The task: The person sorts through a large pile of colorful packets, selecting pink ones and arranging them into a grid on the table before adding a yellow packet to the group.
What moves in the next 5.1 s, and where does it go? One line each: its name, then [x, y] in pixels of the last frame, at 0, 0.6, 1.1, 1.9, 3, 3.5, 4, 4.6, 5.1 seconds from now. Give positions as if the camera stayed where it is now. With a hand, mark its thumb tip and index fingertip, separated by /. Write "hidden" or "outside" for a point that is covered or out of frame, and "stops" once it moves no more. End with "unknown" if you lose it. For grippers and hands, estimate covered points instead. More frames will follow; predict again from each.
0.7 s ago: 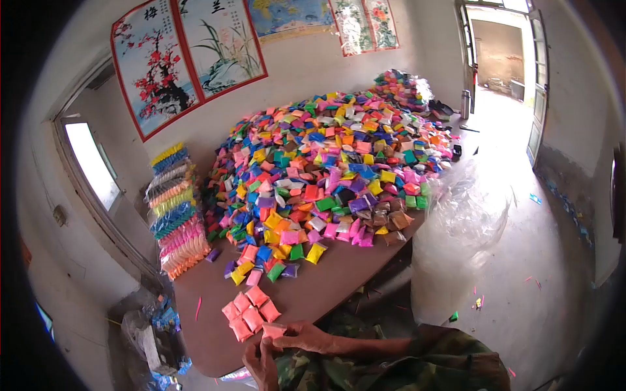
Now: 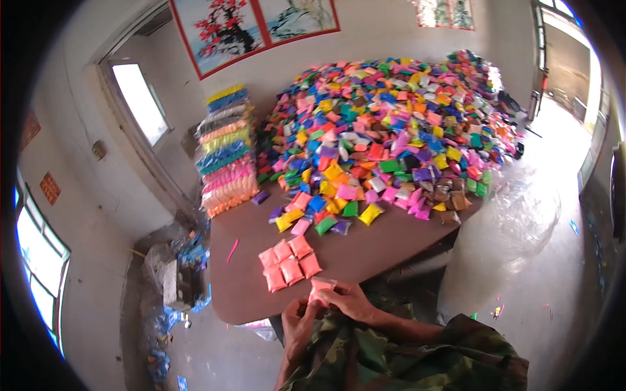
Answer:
pink packet: [321, 289] [321, 305] [321, 308] [325, 305] [317, 303] [322, 300] [321, 307] [327, 281] [309, 264]
left hand: [316, 301]/[315, 300] [309, 298]/[311, 296] [307, 299]/[309, 299] [310, 300]/[312, 300] [303, 300]/[305, 302] [311, 299]/[312, 299] [312, 300]/[313, 301] [283, 297]/[289, 303] [292, 301]/[297, 307]
right hand: [321, 292]/[313, 287] [315, 304]/[312, 294] [319, 300]/[314, 296] [322, 294]/[318, 294] [402, 255]/[395, 257] [323, 305]/[319, 303] [321, 311]/[321, 314] [328, 278]/[330, 281] [307, 257]/[314, 255]

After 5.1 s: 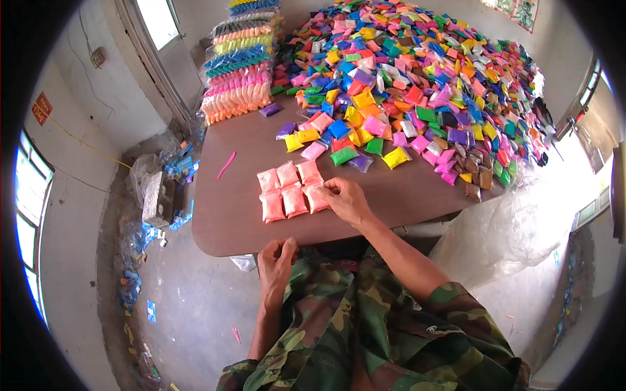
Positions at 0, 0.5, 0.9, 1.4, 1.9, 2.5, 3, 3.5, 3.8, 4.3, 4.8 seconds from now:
left hand: [290, 240]/[294, 248] [294, 241]/[296, 245] [294, 242]/[293, 242] [312, 210]/[307, 199] [314, 215]/[310, 211] [263, 239]/[257, 249] [203, 239]/[194, 235] [203, 241]/[195, 240] stops
right hand: [318, 189]/[325, 188] [315, 189]/[326, 190] [333, 193]/[337, 193] [323, 209]/[322, 196] [324, 209]/[323, 198] [325, 207]/[326, 199] [331, 208]/[335, 198] [332, 204]/[336, 196] stops

